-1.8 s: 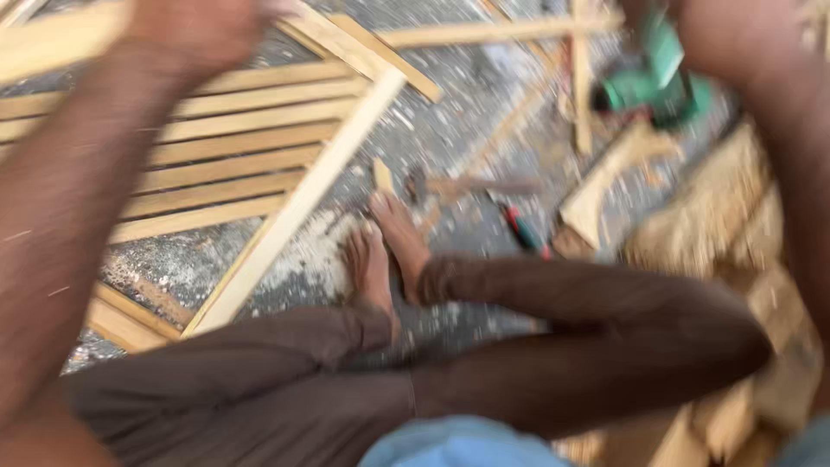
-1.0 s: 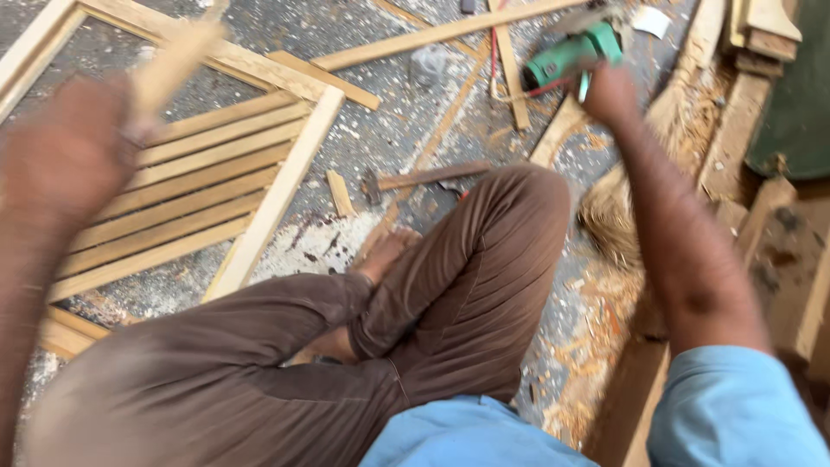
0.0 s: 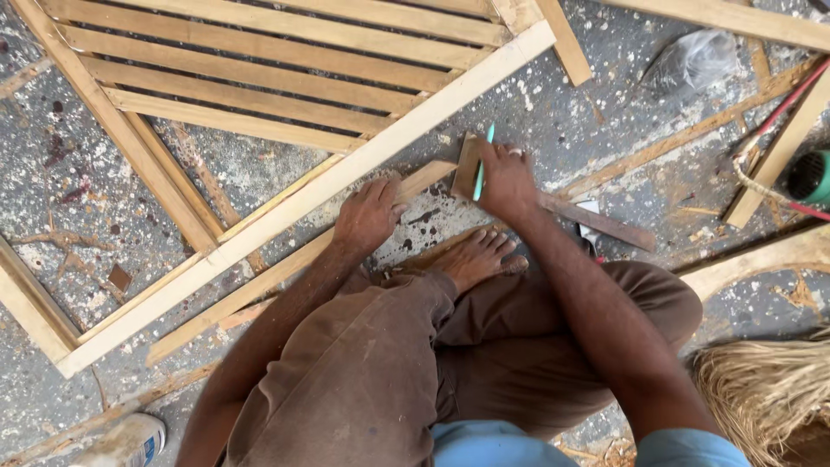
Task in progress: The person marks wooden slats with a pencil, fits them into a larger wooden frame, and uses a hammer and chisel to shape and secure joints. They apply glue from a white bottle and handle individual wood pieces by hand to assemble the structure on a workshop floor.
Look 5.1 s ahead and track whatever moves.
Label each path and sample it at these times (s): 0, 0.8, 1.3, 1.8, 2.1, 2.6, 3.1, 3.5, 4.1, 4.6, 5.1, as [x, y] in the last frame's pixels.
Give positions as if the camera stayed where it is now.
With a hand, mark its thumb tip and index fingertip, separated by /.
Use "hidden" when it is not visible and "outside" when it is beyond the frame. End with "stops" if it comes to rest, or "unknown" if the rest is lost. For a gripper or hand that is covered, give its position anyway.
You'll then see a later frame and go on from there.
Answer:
long wooden slat with angled ends: [298, 262] [299, 263] [299, 265] [305, 259] [297, 258] [299, 253] [299, 253] [299, 253] [309, 235] stops
short wooden slat with angled end: [562, 35] [562, 35] [562, 35] [569, 24] [577, 9] [500, 100] [445, 174] [449, 174] [464, 163] stops
small wooden offcut: [467, 166] [442, 171] [460, 171] stops
mint green pencil: [484, 163] [469, 179] [535, 140] [612, 56] [616, 38] [588, 190] [529, 203] [575, 178] [513, 205] [521, 203] [521, 202]
wooden-handled hammer: [577, 215] [577, 215] [577, 215] [577, 215] [577, 215] [577, 215] [577, 215] [589, 182] [630, 142] stops
left hand: [412, 203]/[400, 172] [417, 216]/[409, 189] [418, 219]/[411, 190] [389, 220]/[395, 188] [383, 208]/[394, 179] [428, 188]/[427, 158] [434, 194]/[442, 165] [443, 208]/[444, 169] [447, 203]/[448, 167] [435, 198]/[444, 176] [431, 206]/[447, 186]
right hand: [452, 187]/[472, 130] [471, 201]/[449, 151] [498, 132]/[494, 128] [576, 46]/[600, 4] [592, 29]/outside [560, 185]/[568, 173] [506, 205]/[507, 188] [570, 179]/[563, 159] [510, 208]/[503, 188] [520, 207]/[512, 189] [522, 207]/[511, 186]

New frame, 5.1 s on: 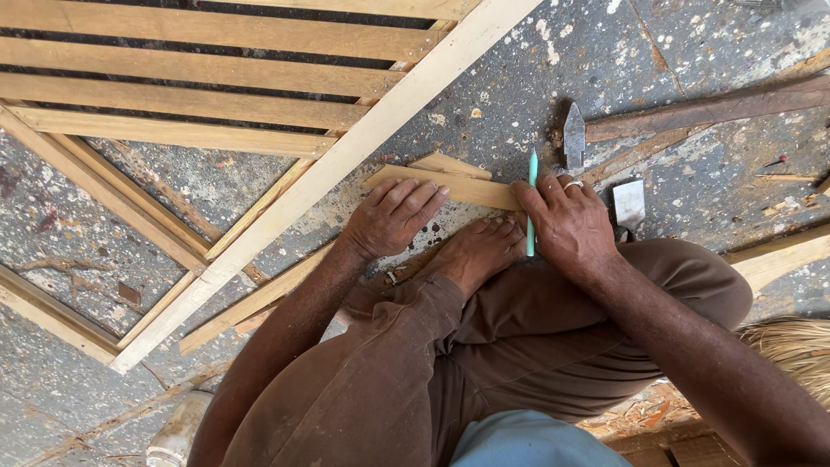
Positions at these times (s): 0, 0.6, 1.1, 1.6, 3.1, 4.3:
mint green pencil: [532, 202] [533, 202] [531, 203] [530, 205] [530, 207] [478, 182]
right hand: [533, 208]/[519, 183] [539, 210]/[519, 181] [534, 212]/[519, 182] [530, 213]/[517, 183] [533, 219]/[517, 187] [465, 191]/[465, 176]

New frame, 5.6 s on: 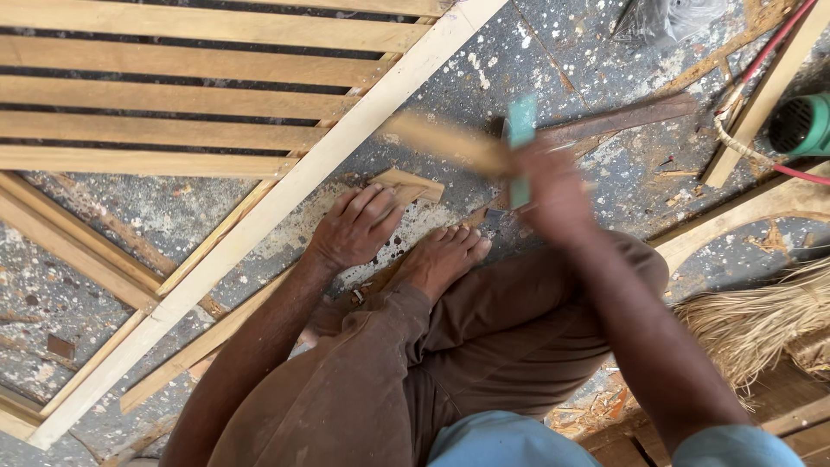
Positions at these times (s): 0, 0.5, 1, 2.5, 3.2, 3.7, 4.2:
long wooden slat with angled ends: [253, 309] [237, 327] [225, 372] [277, 456] stops
short wooden slat with angled end: [454, 143] [640, 240] [650, 343] stops
mint green pencil: [521, 152] [696, 185] [695, 197] stops
wooden-handled hammer: [599, 125] [599, 125] [599, 125] [581, 121] [532, 127] [541, 135] [543, 138]
chisel with red and green handle: [566, 208] [566, 208] [566, 208] [440, 83] [409, 116] [409, 128] hidden
left hand: [393, 221]/[400, 200] [398, 223]/[399, 205] [396, 211]/[394, 188] [487, 151]/[467, 128] [450, 151]/[441, 142] [459, 163]/[446, 150] unknown
right hand: [511, 170]/[503, 144] [655, 209]/[687, 180] [606, 264]/[621, 250] [561, 144]/[566, 109] [520, 153]/[550, 127] [526, 161]/[554, 138] [529, 166]/[553, 137]

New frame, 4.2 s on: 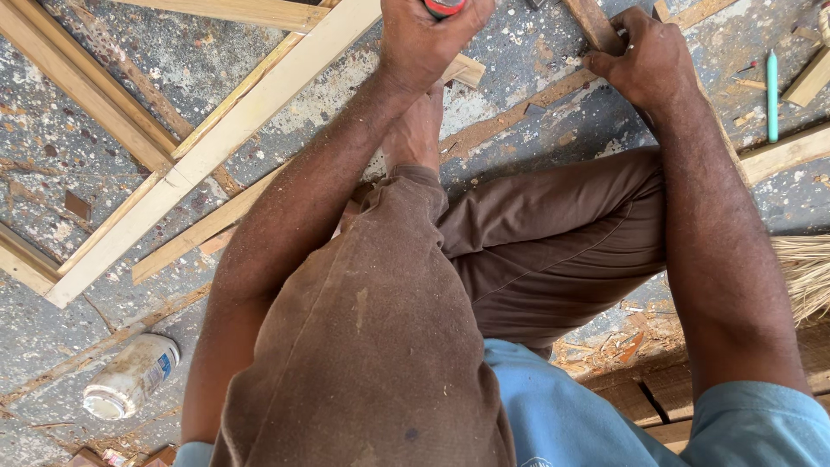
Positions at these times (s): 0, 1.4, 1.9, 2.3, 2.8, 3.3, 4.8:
wooden-handled hammer: [598, 29] [728, 51] [579, 43] [816, 82] outside outside [560, 14]
right hand: [578, 55]/[611, 23] [651, 97]/[749, 11] [580, 86]/[611, 11] [650, 105]/[715, 23] [695, 109]/[744, 45] [676, 112]/[740, 20] [580, 64]/outside

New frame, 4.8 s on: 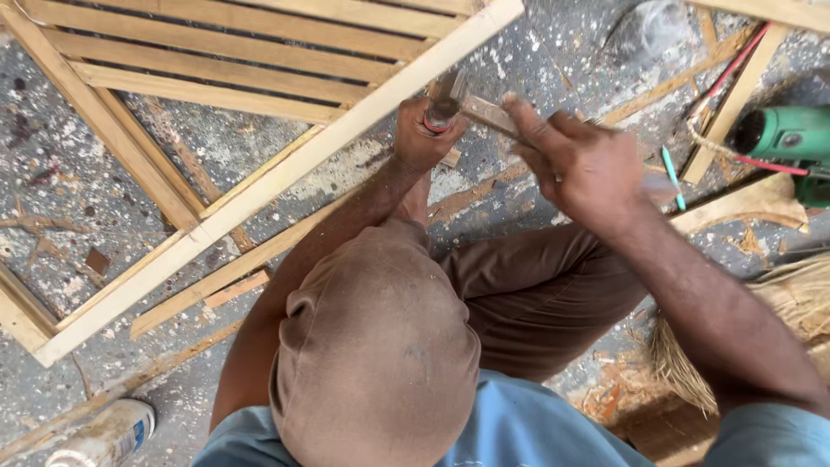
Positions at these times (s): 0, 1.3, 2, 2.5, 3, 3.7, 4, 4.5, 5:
wooden-handled hammer: [506, 122] [514, 114] [551, 122] [564, 127] [597, 116] [652, 97] [505, 128] [764, 113] [734, 81]
chisel with red and green handle: [437, 119] [433, 121] [432, 101] [429, 101] [450, 122] [438, 117] [443, 121] [424, 96] [427, 100]
left hand: [467, 114]/[453, 122] [457, 120]/[452, 111] [461, 98]/[447, 112] [460, 97]/[447, 113] [477, 115]/[463, 127] [469, 111]/[453, 125] [473, 111]/[455, 123] [457, 94]/[443, 109] [457, 93]/[443, 106]
right hand: [524, 153]/[521, 103] [521, 145]/[514, 98] [541, 169]/[570, 114] [551, 167]/[582, 115] [574, 152]/[617, 96] [599, 157]/[601, 134] [542, 155]/[543, 115] [735, 126]/[753, 95] [674, 120]/[693, 102]

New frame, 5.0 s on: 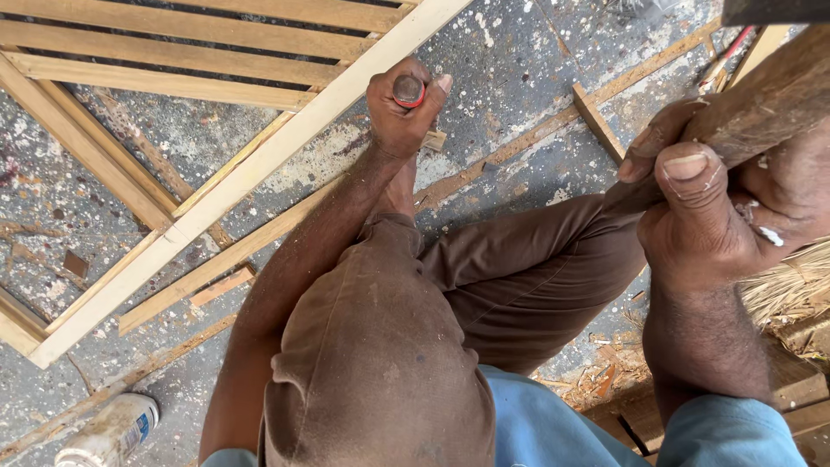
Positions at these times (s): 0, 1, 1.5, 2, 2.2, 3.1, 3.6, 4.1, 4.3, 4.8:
wooden-handled hammer: [759, 104] [760, 130] [707, 120] [682, 103] [514, 112] [527, 122] [586, 119] [675, 121] [695, 130] [700, 154]
chisel with red and green handle: [407, 91] [430, 110] [434, 115] [433, 106] [430, 110] [431, 111] [434, 94] [444, 110] [443, 118] [433, 109]
left hand: [441, 81]/[425, 97] [457, 103]/[439, 117] [465, 105]/[444, 120] [468, 100]/[452, 110] [465, 104]/[457, 100] [458, 99]/[454, 95] [469, 88]/[446, 106] [474, 101]/[455, 115] [475, 109]/[457, 114] [468, 103]/[451, 116]
right hand: [684, 148]/[707, 123] [627, 166]/[628, 149] [592, 169]/[595, 160] [559, 160]/[572, 117] [538, 146]/[536, 113] [527, 160]/[546, 111] [567, 163]/[616, 104] [633, 160]/[650, 141] [598, 165]/[606, 155] [634, 185]/[669, 158]

